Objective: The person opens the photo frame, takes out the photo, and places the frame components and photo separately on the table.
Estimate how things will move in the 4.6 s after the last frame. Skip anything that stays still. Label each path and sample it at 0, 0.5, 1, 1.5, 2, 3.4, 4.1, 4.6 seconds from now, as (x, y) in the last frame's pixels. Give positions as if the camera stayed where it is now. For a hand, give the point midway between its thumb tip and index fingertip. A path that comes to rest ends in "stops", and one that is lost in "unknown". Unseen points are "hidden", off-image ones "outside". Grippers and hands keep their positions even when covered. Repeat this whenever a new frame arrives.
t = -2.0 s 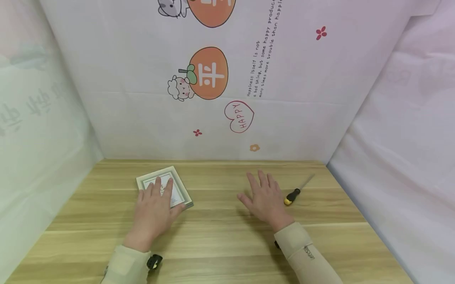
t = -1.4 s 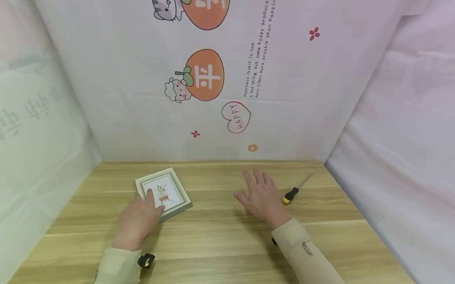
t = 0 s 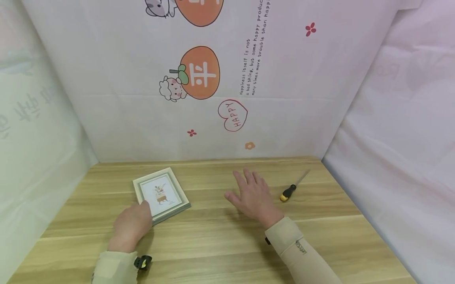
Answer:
white photo frame: (161, 195) (166, 196) (172, 197) (178, 198) (182, 199) (194, 202) (200, 203) (203, 204)
left hand: (149, 213) (153, 213) (159, 212) (163, 207) (167, 209) (179, 213) (186, 215) (189, 216)
right hand: (235, 182) (234, 184) (232, 184) (232, 184) (232, 186) (227, 194) (230, 210) (231, 212)

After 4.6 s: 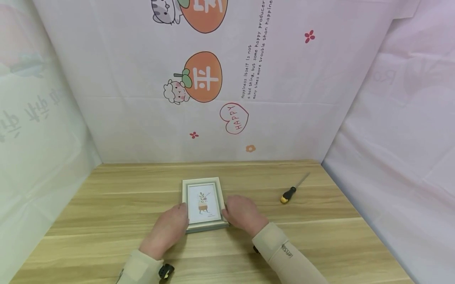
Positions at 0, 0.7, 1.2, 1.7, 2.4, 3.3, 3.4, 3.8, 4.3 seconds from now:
white photo frame: (205, 204) (208, 205) (212, 205) (216, 206) (222, 205) (227, 205) stops
left hand: (191, 215) (195, 216) (199, 217) (202, 217) (209, 215) stops
right hand: (232, 212) (235, 213) (238, 215) (241, 215) (248, 214) stops

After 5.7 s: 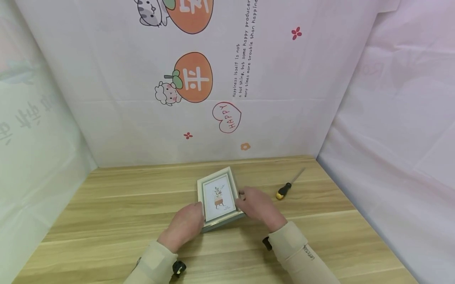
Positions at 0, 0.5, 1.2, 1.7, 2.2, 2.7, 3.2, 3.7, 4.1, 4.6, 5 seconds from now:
white photo frame: (220, 199) (218, 196) (214, 195) (210, 196) (205, 195) (199, 196) (193, 196) (190, 197) stops
left hand: (206, 214) (219, 195) (222, 186) (221, 185) (218, 186) (210, 186) (201, 187) (195, 184) (190, 184) (182, 187) (176, 192)
right hand: (243, 197) (239, 192) (228, 189) (224, 188) (217, 187) (213, 186) (206, 190) (210, 192) (215, 195) (221, 202) (216, 204)

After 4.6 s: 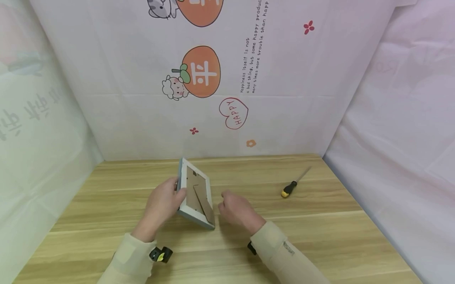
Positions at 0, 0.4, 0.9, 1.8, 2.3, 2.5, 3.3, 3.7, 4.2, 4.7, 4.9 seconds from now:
white photo frame: (196, 194) (195, 196) (197, 197) (212, 195) (219, 198) stops
left hand: (188, 183) (182, 188) (184, 193) (199, 195) (206, 199) (206, 202) (206, 205) (206, 206) (207, 206) (212, 211) (211, 210)
right hand: (226, 199) (221, 200) (219, 203) (234, 195) (241, 196) (242, 196) (242, 197) (243, 198) (243, 201) (254, 187) (265, 182)

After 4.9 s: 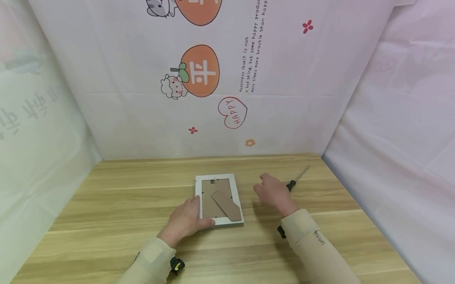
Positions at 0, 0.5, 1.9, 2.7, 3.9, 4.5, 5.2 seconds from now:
black and yellow screwdriver: (295, 181) (295, 181) (294, 179) (293, 180) (283, 179) (264, 176) (245, 186)
right hand: (264, 181) (286, 178) (296, 184) (291, 194) (288, 189) (272, 179) (258, 189)

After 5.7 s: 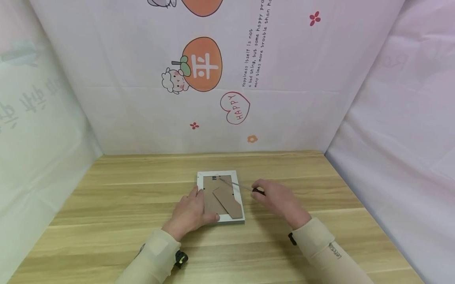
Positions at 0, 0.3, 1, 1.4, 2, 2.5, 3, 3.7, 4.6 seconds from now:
black and yellow screwdriver: (248, 189) (248, 189) (247, 188) (248, 183) (248, 184) (248, 185) (249, 180) (251, 176) (251, 180)
right hand: (256, 193) (255, 194) (254, 191) (255, 185) (256, 186) (257, 187) (262, 183) (263, 177) (262, 182)

